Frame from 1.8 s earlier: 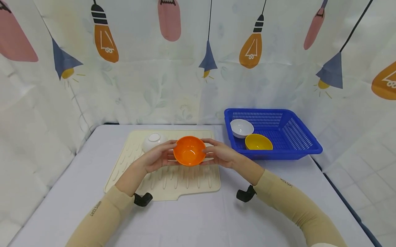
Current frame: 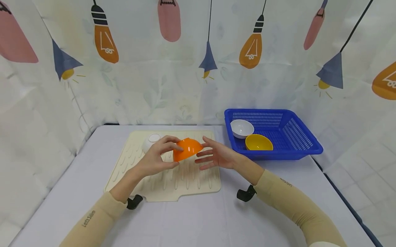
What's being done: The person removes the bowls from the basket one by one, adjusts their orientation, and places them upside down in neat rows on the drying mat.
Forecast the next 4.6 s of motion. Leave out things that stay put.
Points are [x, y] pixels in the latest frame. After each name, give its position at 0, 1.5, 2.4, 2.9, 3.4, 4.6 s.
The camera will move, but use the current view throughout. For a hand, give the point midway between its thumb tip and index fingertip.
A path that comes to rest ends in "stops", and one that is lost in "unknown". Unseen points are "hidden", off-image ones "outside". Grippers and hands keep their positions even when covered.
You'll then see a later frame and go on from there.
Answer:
orange plastic bowl: [187, 150] [191, 156] [192, 156] [192, 157] [191, 157] [190, 153]
left hand: [174, 159] [178, 168] [181, 169] [185, 163] [185, 161] [182, 155]
right hand: [194, 142] [191, 148] [192, 150] stops

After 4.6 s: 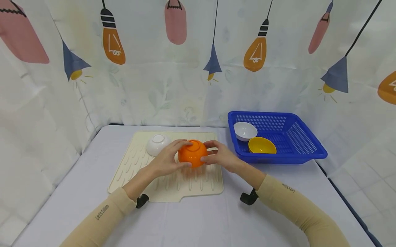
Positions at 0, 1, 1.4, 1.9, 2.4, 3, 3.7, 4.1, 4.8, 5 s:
orange plastic bowl: [193, 154] [194, 151] [193, 149] stops
left hand: [185, 156] [186, 153] [185, 150] [186, 146] [185, 146] [185, 146] [181, 145] [169, 142] [144, 139] [135, 140]
right hand: [196, 152] [192, 152] [191, 149] [190, 146] [190, 146] [192, 145] [193, 148] [197, 151] [221, 137] [231, 132]

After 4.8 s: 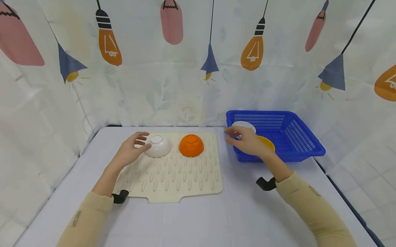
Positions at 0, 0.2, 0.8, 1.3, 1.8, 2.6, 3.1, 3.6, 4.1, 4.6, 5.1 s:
yellow plastic bowl: [266, 144] [266, 144] [266, 144] [266, 144] [266, 144] [266, 144] [261, 145] [261, 145] [263, 143] [261, 138] [256, 131]
left hand: [142, 140] [133, 141] [121, 147] [115, 157] stops
right hand: [219, 137] [229, 132] [246, 133] [253, 132] [257, 132] [258, 138] [262, 142] [264, 142] [266, 139] [265, 133] [260, 126]

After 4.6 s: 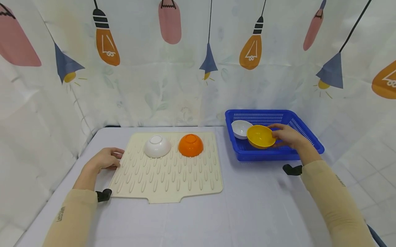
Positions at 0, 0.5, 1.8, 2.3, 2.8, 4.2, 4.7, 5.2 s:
yellow plastic bowl: [261, 137] [256, 129] [224, 133] [214, 140] [208, 144] [197, 153] stops
left hand: [112, 161] [112, 161] [112, 160] [112, 161] [112, 161] [115, 153] [128, 144] [141, 142]
right hand: [265, 132] [259, 125] [227, 129] [217, 134] [211, 139] [199, 148] stops

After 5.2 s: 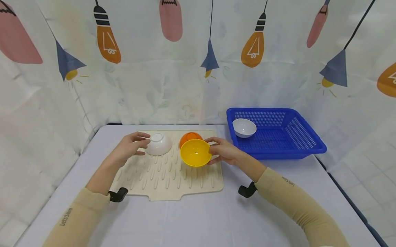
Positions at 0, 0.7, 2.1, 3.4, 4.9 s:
left hand: [142, 140] [169, 144] [178, 144] [178, 146] [184, 167]

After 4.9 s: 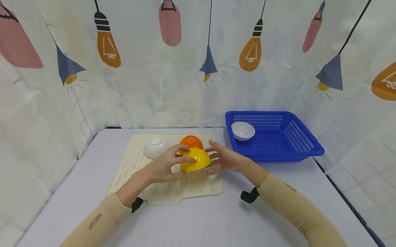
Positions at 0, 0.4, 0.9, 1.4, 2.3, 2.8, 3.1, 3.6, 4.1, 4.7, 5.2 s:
left hand: [183, 170] [187, 174] [188, 174] [189, 174] [191, 174] [192, 166] [192, 166] [191, 165] [188, 164] [186, 162] [185, 160]
right hand: [200, 147] [199, 148] [198, 151] [196, 153] [198, 155] [198, 155] [198, 155] [198, 153] [198, 158] stops

